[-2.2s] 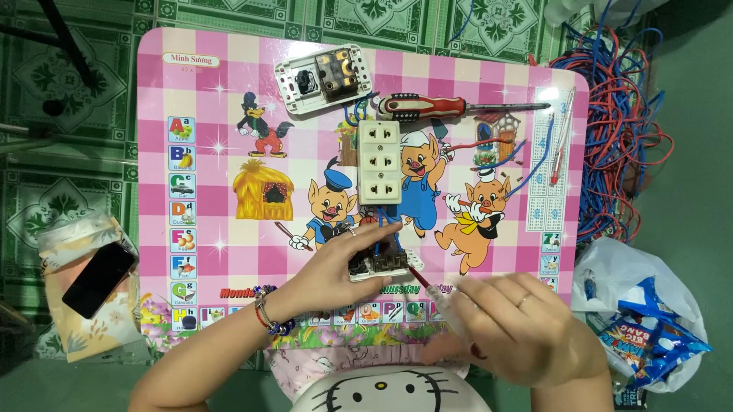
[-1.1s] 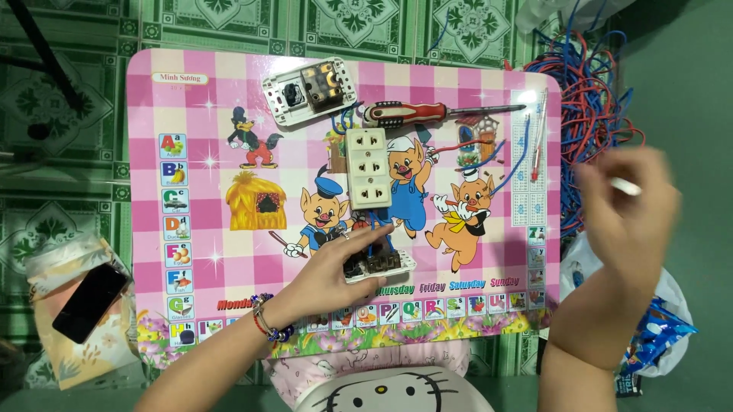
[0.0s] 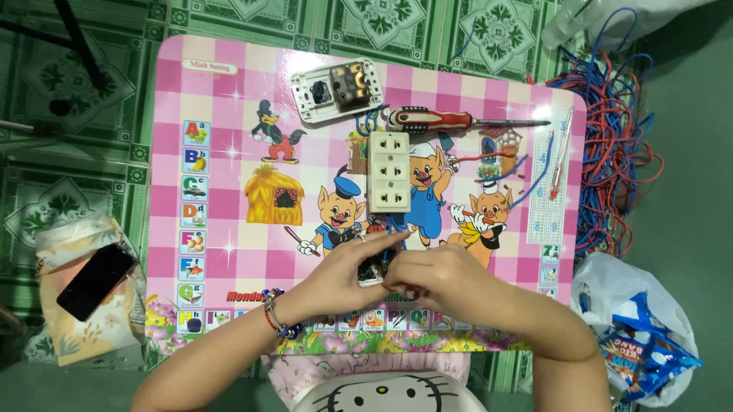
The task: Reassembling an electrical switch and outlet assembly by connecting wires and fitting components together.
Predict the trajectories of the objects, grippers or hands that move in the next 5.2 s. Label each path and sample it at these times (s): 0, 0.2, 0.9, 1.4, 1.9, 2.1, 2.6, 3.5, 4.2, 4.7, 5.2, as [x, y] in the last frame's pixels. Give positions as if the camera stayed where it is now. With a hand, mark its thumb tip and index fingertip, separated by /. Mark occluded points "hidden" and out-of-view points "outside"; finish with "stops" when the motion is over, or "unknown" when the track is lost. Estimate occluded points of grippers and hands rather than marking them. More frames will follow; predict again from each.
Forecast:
clear tester screwdriver with red shaft: [440, 267] [408, 275] [424, 270] [418, 266] [418, 265] [418, 263] [417, 264] [467, 301] [457, 296] [451, 300] [438, 294]
white switch plate with dark wired back: [376, 270] [378, 270] [398, 260] [395, 261] [394, 260] [395, 261] [395, 262] [410, 261] stops
left hand: [393, 290]/[404, 237] [395, 288]/[401, 238] [416, 284]/[429, 233] [413, 281]/[420, 252] [412, 279]/[420, 233] [415, 280]/[421, 230] [413, 283]/[419, 232] [413, 282]/[426, 229] stops
right hand: [398, 283]/[396, 287] [395, 275]/[391, 277] [400, 263]/[401, 265] [408, 266]/[405, 268] [405, 265]/[405, 262] [404, 264]/[404, 261] [404, 267]/[403, 263] [465, 316]/[479, 304] [455, 303]/[487, 311] [443, 312]/[472, 319] [435, 327]/[437, 301]

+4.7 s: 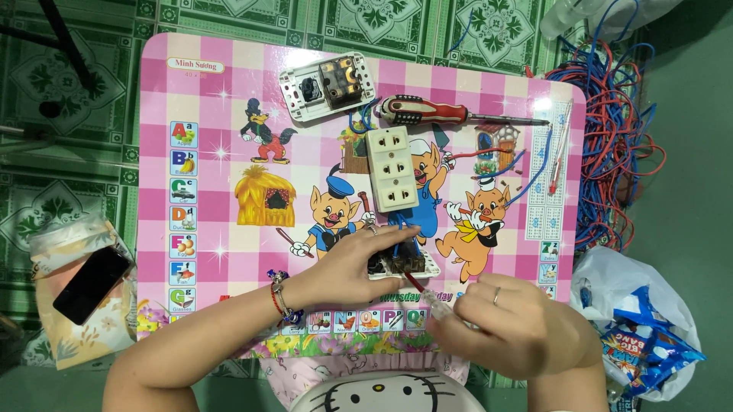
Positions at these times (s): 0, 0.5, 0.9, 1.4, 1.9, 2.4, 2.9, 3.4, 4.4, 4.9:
clear tester screwdriver with red shaft: [440, 307] [427, 301] [435, 298] [429, 300] [423, 305] [420, 303] [421, 310] [413, 312] [423, 305] [475, 302]
right hand: [432, 319]/[462, 327] [424, 335]/[426, 307] [440, 334]/[439, 310] [424, 328]/[425, 306] [423, 347]/[444, 337] [437, 332]/[423, 305] [405, 332]/[435, 325] [408, 338]/[414, 314] [435, 335]/[426, 322] [476, 319]/[468, 287]

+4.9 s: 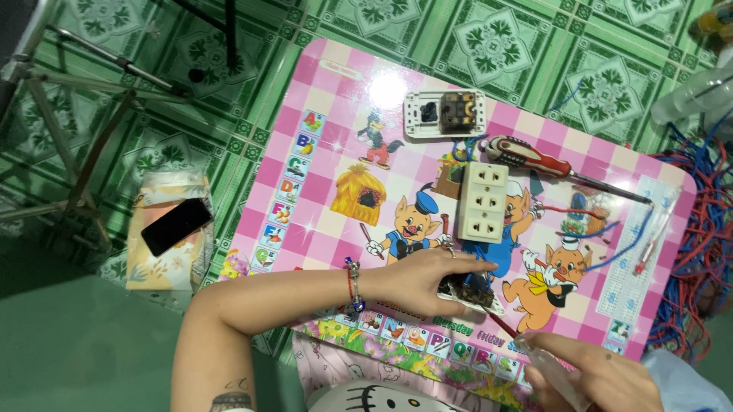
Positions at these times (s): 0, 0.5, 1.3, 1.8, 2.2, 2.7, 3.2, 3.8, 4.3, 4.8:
clear tester screwdriver with red shaft: [535, 354] [511, 350] [491, 345] [482, 342] [509, 341] [495, 338] [497, 342] [497, 341] [495, 339] [500, 336]
left hand: [476, 319]/[500, 268] [466, 311]/[495, 267] [463, 309]/[496, 267] [462, 307]/[496, 264] [467, 313]/[496, 267] stops
right hand: [532, 370]/[530, 336] [510, 380]/[510, 339] [486, 373]/[483, 335] [474, 376]/[474, 380] [506, 366]/[516, 359] [491, 362]/[494, 345] [498, 369]/[511, 344] [500, 372]/[494, 331] [486, 374]/[508, 372] [502, 368]/[504, 332]

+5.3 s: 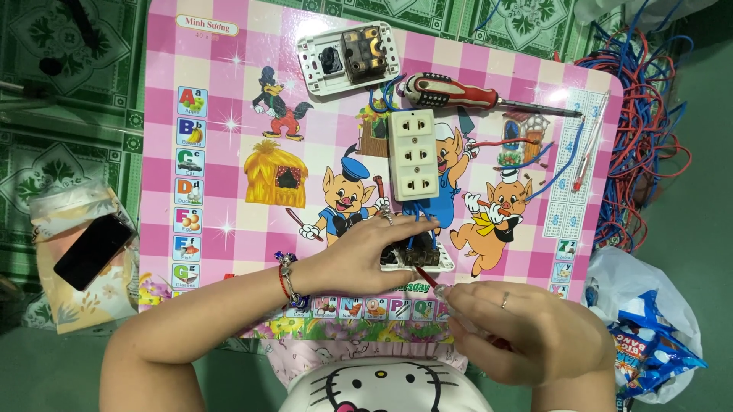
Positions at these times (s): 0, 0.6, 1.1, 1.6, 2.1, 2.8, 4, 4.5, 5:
clear tester screwdriver with red shaft: [447, 298] [450, 291] [455, 303] [449, 299] [445, 312] [449, 304] [445, 311] [443, 307] [444, 314]
right hand: [459, 331]/[443, 304] [458, 332]/[442, 297] [471, 331]/[479, 328] [466, 330]/[472, 334] [432, 337]/[477, 350] [445, 326]/[485, 341] [437, 338]/[465, 348] [460, 363]/[465, 358] [424, 331]/[462, 349]

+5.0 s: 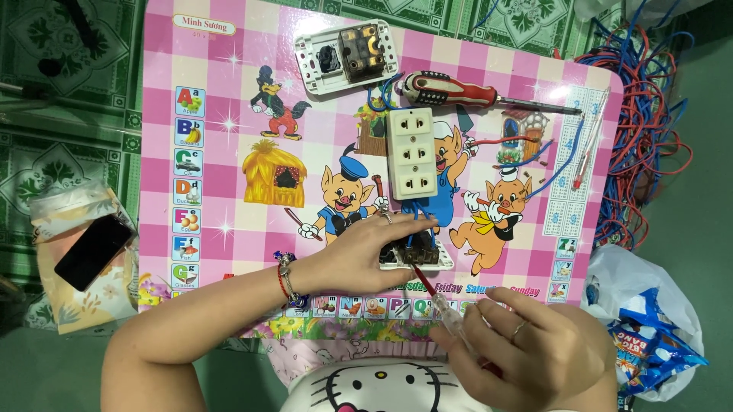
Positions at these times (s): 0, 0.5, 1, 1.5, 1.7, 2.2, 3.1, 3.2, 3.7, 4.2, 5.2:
clear tester screwdriver with red shaft: [446, 312] [457, 319] [449, 306] [442, 314] [441, 315] [441, 312] [443, 297] [445, 299] [453, 301] [447, 299] [448, 297]
right hand: [426, 330]/[464, 347] [447, 342]/[483, 356] [457, 330]/[453, 326] [416, 340]/[484, 355] [428, 362]/[467, 356] [449, 340]/[448, 339] [453, 331]/[463, 335] [456, 342]/[474, 342] [455, 328]/[469, 326] [455, 327]/[453, 298] [467, 345]/[475, 338]

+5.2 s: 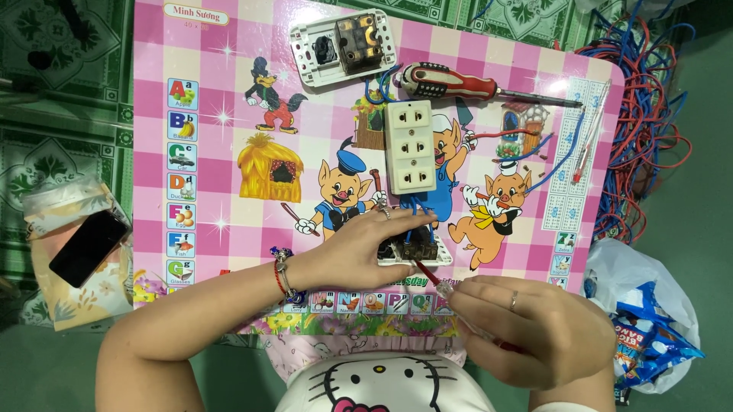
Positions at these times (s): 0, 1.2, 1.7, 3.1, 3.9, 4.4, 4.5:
clear tester screwdriver with red shaft: [447, 294] [442, 296] [443, 296] [478, 301] [446, 290] [441, 299] [442, 300]
right hand: [466, 342]/[473, 336] [459, 341]/[473, 345] [463, 346]/[469, 349] [479, 308]/[498, 310] [452, 321]/[445, 304] [424, 327]/[479, 341] [422, 318]/[468, 328]

